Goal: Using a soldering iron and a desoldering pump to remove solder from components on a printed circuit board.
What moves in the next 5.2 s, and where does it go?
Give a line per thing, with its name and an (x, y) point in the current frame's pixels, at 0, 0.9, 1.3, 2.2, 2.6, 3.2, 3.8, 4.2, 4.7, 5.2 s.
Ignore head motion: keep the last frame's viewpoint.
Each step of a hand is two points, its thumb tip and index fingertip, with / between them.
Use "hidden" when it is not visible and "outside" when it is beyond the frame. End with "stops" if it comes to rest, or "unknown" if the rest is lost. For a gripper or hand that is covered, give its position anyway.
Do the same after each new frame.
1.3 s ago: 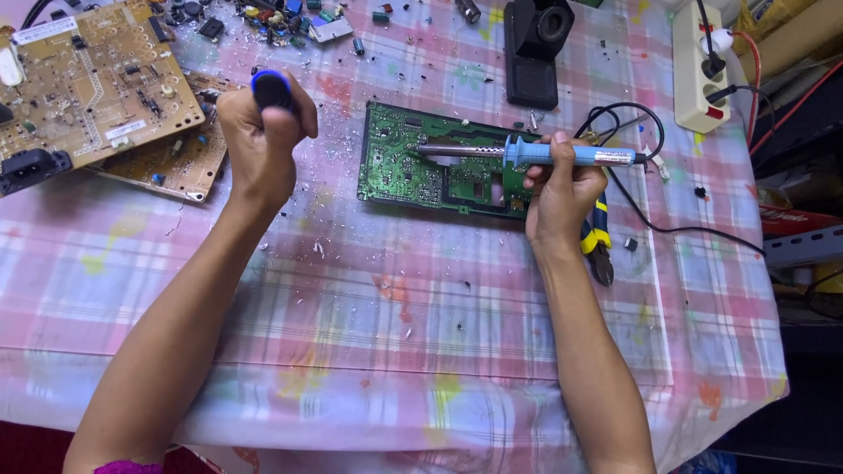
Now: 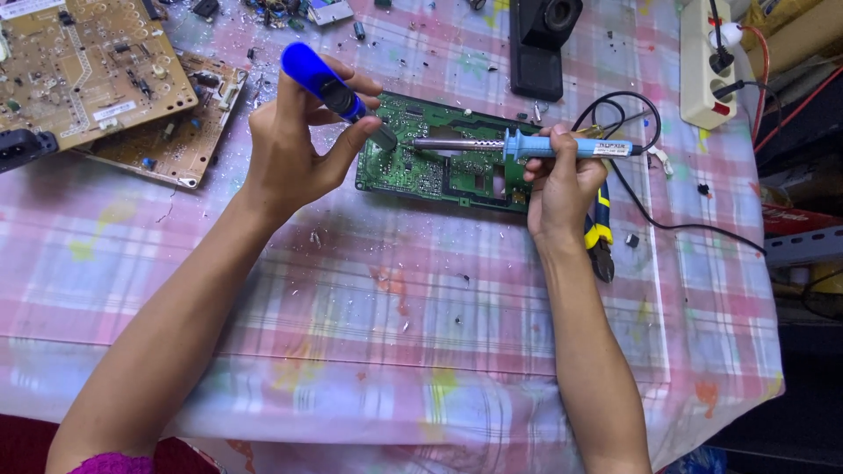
blue desoldering pump: (342, 101) (348, 111) (341, 107) (351, 116) (353, 116) (339, 110) (343, 112) (353, 121) stops
left hand: (382, 120)/(347, 78) (388, 129)/(346, 81) (385, 120)/(344, 78) (391, 131)/(350, 81) (392, 132)/(352, 85) (380, 121)/(338, 77) (385, 125)/(345, 81) (393, 133)/(355, 99) (383, 124)/(353, 103) (385, 130)/(357, 111)

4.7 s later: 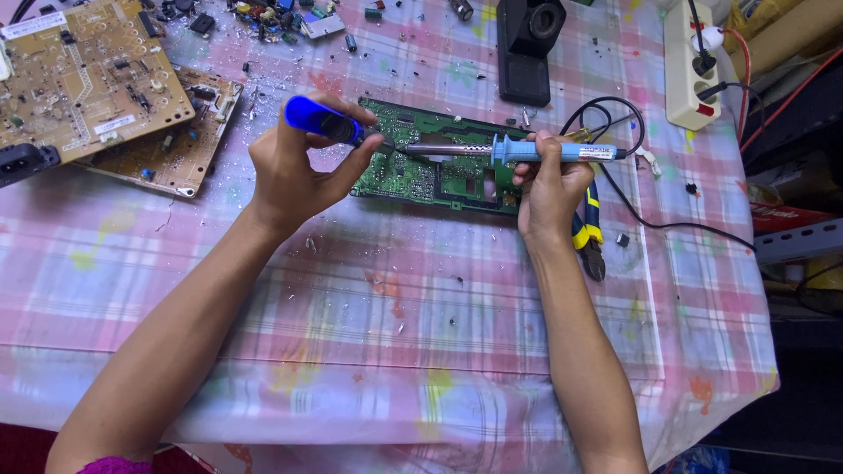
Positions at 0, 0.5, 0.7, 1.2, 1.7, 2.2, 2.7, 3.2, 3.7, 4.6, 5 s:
light blue soldering iron: (510, 151) (511, 151) (511, 151) (511, 151) (533, 144) (535, 144) (513, 149) stops
blue desoldering pump: (341, 129) (346, 133) (345, 133) (345, 133) (352, 127) (324, 12) (329, 126) (305, 109) (289, 113) (219, 64) (268, 77)
left hand: (372, 131)/(342, 112) (375, 137)/(346, 119) (373, 139)/(347, 121) (376, 137)/(347, 121) (389, 138)/(368, 114) (348, 27)/(339, 1) (376, 130)/(349, 129) (347, 110)/(320, 109) (324, 146)/(292, 134) (231, 57)/(203, 34) (287, 64)/(280, 44)
right hand: (540, 132)/(533, 141) (539, 130)/(532, 139) (540, 131)/(533, 140) (540, 131)/(533, 139) (564, 129)/(556, 136) (570, 130)/(561, 138) (545, 129)/(537, 139) (541, 131)/(533, 140) (540, 130)/(535, 143) (543, 129)/(536, 141) (548, 129)/(540, 142)

